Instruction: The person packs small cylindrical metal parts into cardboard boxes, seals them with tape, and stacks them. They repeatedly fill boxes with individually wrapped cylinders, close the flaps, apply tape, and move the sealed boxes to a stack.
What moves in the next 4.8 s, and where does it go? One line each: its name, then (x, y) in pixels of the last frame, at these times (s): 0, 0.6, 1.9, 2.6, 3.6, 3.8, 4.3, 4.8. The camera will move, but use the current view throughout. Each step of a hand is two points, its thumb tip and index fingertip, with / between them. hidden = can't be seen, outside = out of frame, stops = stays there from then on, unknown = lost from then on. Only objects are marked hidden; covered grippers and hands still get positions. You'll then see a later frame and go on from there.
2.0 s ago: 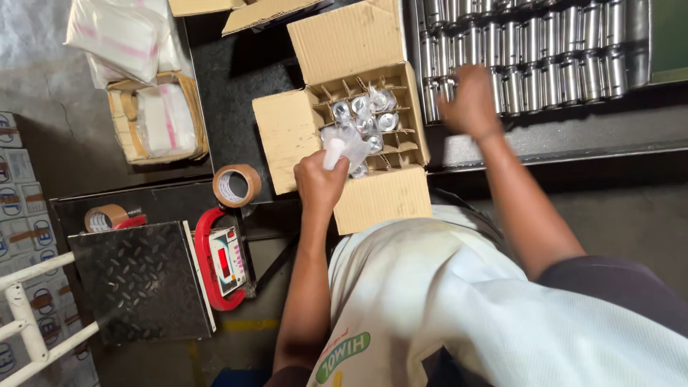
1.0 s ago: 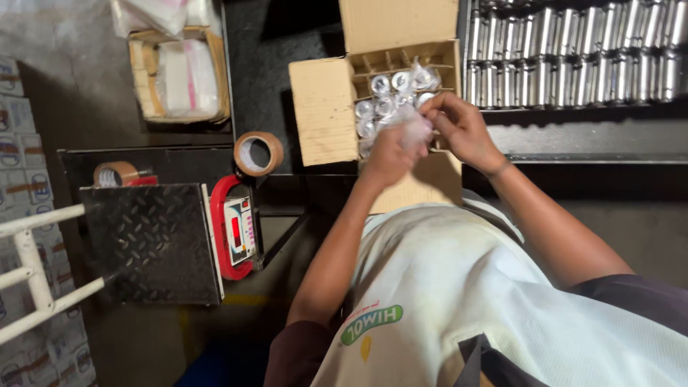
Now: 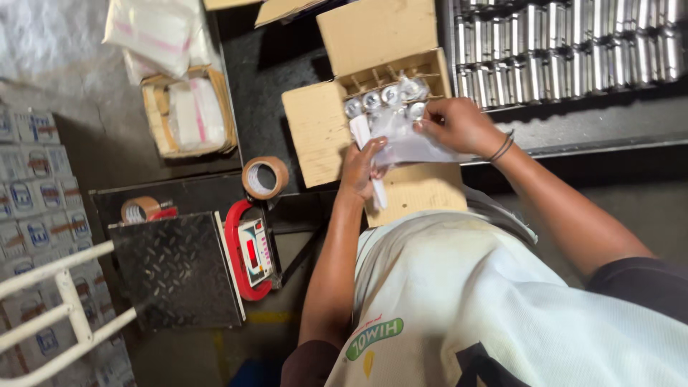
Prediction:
bundle of clear plastic bags: (368, 159) (375, 141) (376, 163) (371, 137) (378, 166) (379, 155) (379, 141) (398, 147)
steel cylinder: hidden (514, 80) (349, 86) stops
steel cylinder: hidden hidden hidden (477, 57) (368, 81) stops
steel cylinder: hidden hidden hidden hidden hidden hidden (542, 79) (428, 130)
clear plastic bag: (414, 145) (404, 129) hidden hidden hidden hidden hidden hidden
clear plastic bag: hidden hidden (417, 142) (390, 120) hidden hidden hidden hidden
clear plastic bag: hidden hidden hidden hidden hidden (429, 143) (406, 135) (413, 141)
left hand: (386, 135)/(393, 138) (388, 139)/(382, 150) (396, 137)/(399, 139) (387, 129)/(384, 136) (376, 148)/(380, 137) (396, 132)/(398, 134) (393, 139)/(389, 136) (404, 139)/(409, 131)
right hand: (414, 131)/(424, 125) (497, 101)/(514, 113) (424, 132)/(430, 131) (479, 65)/(478, 84) (399, 137)/(404, 133) (433, 135)/(433, 132) (518, 108)/(545, 96) (431, 147)/(429, 130)

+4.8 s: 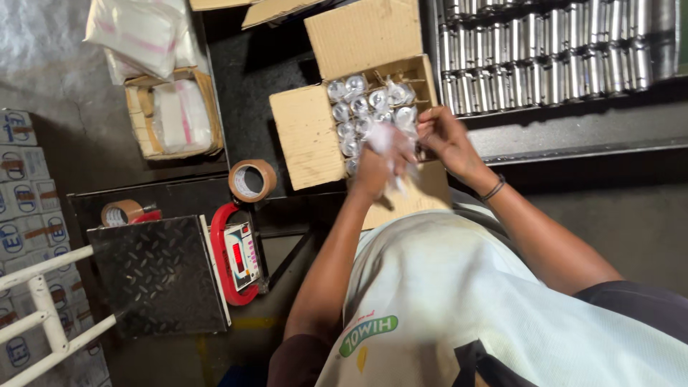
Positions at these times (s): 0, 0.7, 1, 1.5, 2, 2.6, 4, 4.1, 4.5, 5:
bundle of clear plastic bags: (385, 151) (374, 172) (394, 151) (396, 161) (379, 138) (381, 164) (354, 143) (359, 143) (393, 149) (359, 188)
steel cylinder: (414, 134) (375, 78) stops
steel cylinder: hidden hidden hidden hidden (471, 69) (411, 154) (396, 73) stops
steel cylinder: hidden hidden hidden hidden hidden hidden hidden hidden (417, 128) (400, 166)
clear plastic bag: hidden hidden hidden (427, 168) (388, 109) (407, 165) hidden hidden hidden hidden
clear plastic bag: hidden hidden hidden hidden hidden hidden (373, 131) (379, 120) (405, 137) (392, 158)
left hand: (391, 143)/(396, 135) (367, 148)/(368, 137) (385, 130)/(392, 116) (414, 144)/(409, 148) (393, 135)/(389, 135) (392, 147)/(395, 149) (366, 138)/(361, 143) (370, 138)/(367, 143) (399, 138)/(405, 138) (359, 168)/(365, 163)
right hand: (417, 150)/(415, 134) (387, 140)/(393, 136) (409, 138)/(414, 133) (431, 136)/(427, 104) (485, 63)/(479, 79) (417, 137)/(408, 138) unknown

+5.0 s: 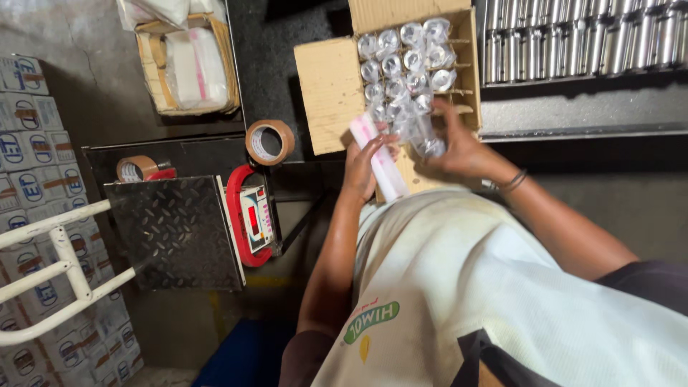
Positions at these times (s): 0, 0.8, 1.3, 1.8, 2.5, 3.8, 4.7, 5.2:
bundle of clear plastic bags: (378, 158) (370, 163) (396, 109) (391, 118) (387, 151) (392, 128) (392, 155) (411, 120)
steel cylinder: (425, 138) (402, 129) hidden hidden (420, 128) stops
steel cylinder: hidden hidden hidden hidden (486, 131) (440, 127) stops
steel cylinder: hidden hidden hidden hidden hidden outside (441, 105) (441, 105)
clear plastic bag: (417, 129) (399, 129) hidden hidden hidden hidden hidden hidden
clear plastic bag: hidden hidden (430, 129) (424, 99) (465, 109) hidden hidden hidden
clear plastic bag: hidden hidden hidden hidden hidden (418, 96) (438, 108) hidden
left hand: (380, 137)/(387, 132) (373, 137)/(376, 129) (414, 115)/(416, 118) (406, 108)/(397, 110) (385, 110)/(392, 119) (409, 116)/(396, 125) (396, 121)/(397, 123) (427, 116)/(424, 128)
right hand: (420, 166)/(424, 119) (401, 135)/(407, 122) (439, 126)/(447, 110) unknown

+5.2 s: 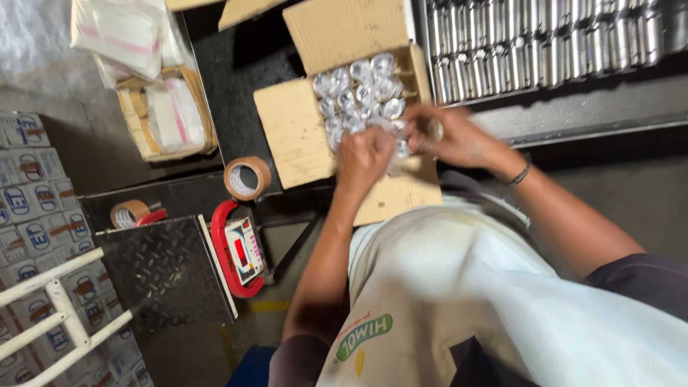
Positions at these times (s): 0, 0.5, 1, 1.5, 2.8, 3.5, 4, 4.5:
bundle of clear plastic bags: (175, 116) (175, 116) (175, 116) (175, 116) (201, 105) (262, 128) (404, 188) (423, 177)
steel cylinder: hidden outside (415, 148) (431, 138) hidden hidden hidden (420, 142)
clear plastic bag: (391, 140) (345, 127) (417, 147) hidden hidden hidden hidden hidden
left hand: (393, 137)/(392, 148) (355, 144)/(352, 158) (405, 132)/(412, 136) (368, 162)/(377, 175) (211, 119)/(209, 118) (284, 138)/(284, 144) (376, 208)/(381, 155) (375, 179)/(385, 167)
right hand: (411, 153)/(406, 125) outside (425, 140)/(416, 136) (436, 136)/(439, 126) (519, 142)/(526, 137) (322, 157)/(306, 110) (449, 182)/(423, 150) (453, 171)/(440, 164)

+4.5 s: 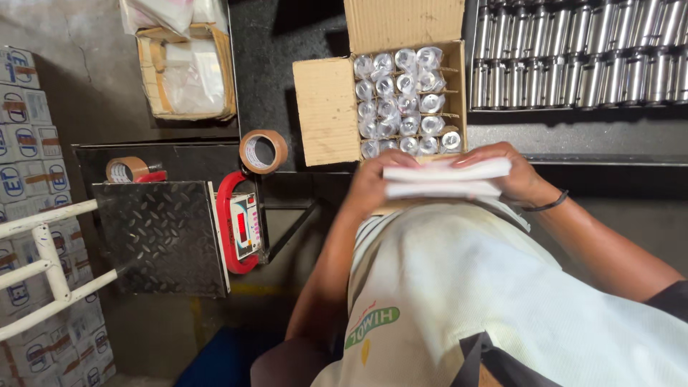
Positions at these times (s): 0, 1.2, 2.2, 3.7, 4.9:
bundle of clear plastic bags: (445, 177) (402, 142) (386, 142) (383, 163) (416, 119)
clear plastic bag: hidden hidden (463, 116) (420, 168) hidden
left hand: (394, 173)/(407, 163) (402, 121)/(406, 109) (400, 112)/(404, 121) (394, 142)/(398, 140) (421, 130)/(418, 123)
right hand: (471, 178)/(459, 168) (423, 123)/(428, 119) (463, 103)/(460, 110) (431, 160)/(422, 163) (444, 151)/(448, 125)

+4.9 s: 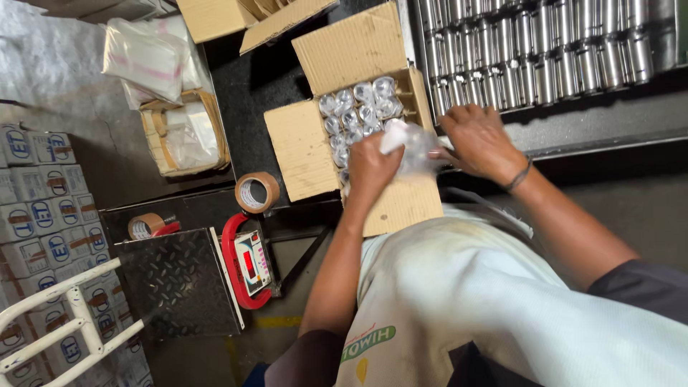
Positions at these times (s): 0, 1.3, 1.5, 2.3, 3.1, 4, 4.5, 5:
bundle of clear plastic bags: (392, 138) (370, 197) (372, 196) (394, 166) (407, 167) (368, 186) (388, 160) (363, 151)
steel cylinder: hidden (419, 135) (424, 120) hidden hidden hidden hidden hidden
steel cylinder: hidden hidden hidden hidden (409, 148) (408, 106) stops
clear plastic bag: (419, 151) (406, 135) (424, 123) hidden hidden hidden hidden hidden
clear plastic bag: hidden hidden hidden hidden (371, 147) (410, 105) hidden hidden
clear plastic bag: hidden hidden hidden hidden hidden hidden (409, 169) (381, 119)
left hand: (401, 147)/(398, 140) (366, 163)/(371, 168) (374, 168)/(374, 167) (405, 152)/(402, 151) (404, 164)/(402, 154) (367, 166)/(364, 154) (398, 149)/(392, 143) (377, 139)/(374, 144)
right hand: (425, 164)/(425, 138) (419, 146)/(418, 133) (418, 134)/(414, 111) (415, 158)/(402, 128) (416, 154)/(410, 138) (389, 135)/(391, 114) (413, 155)/(404, 127) (491, 6)/(498, 18)

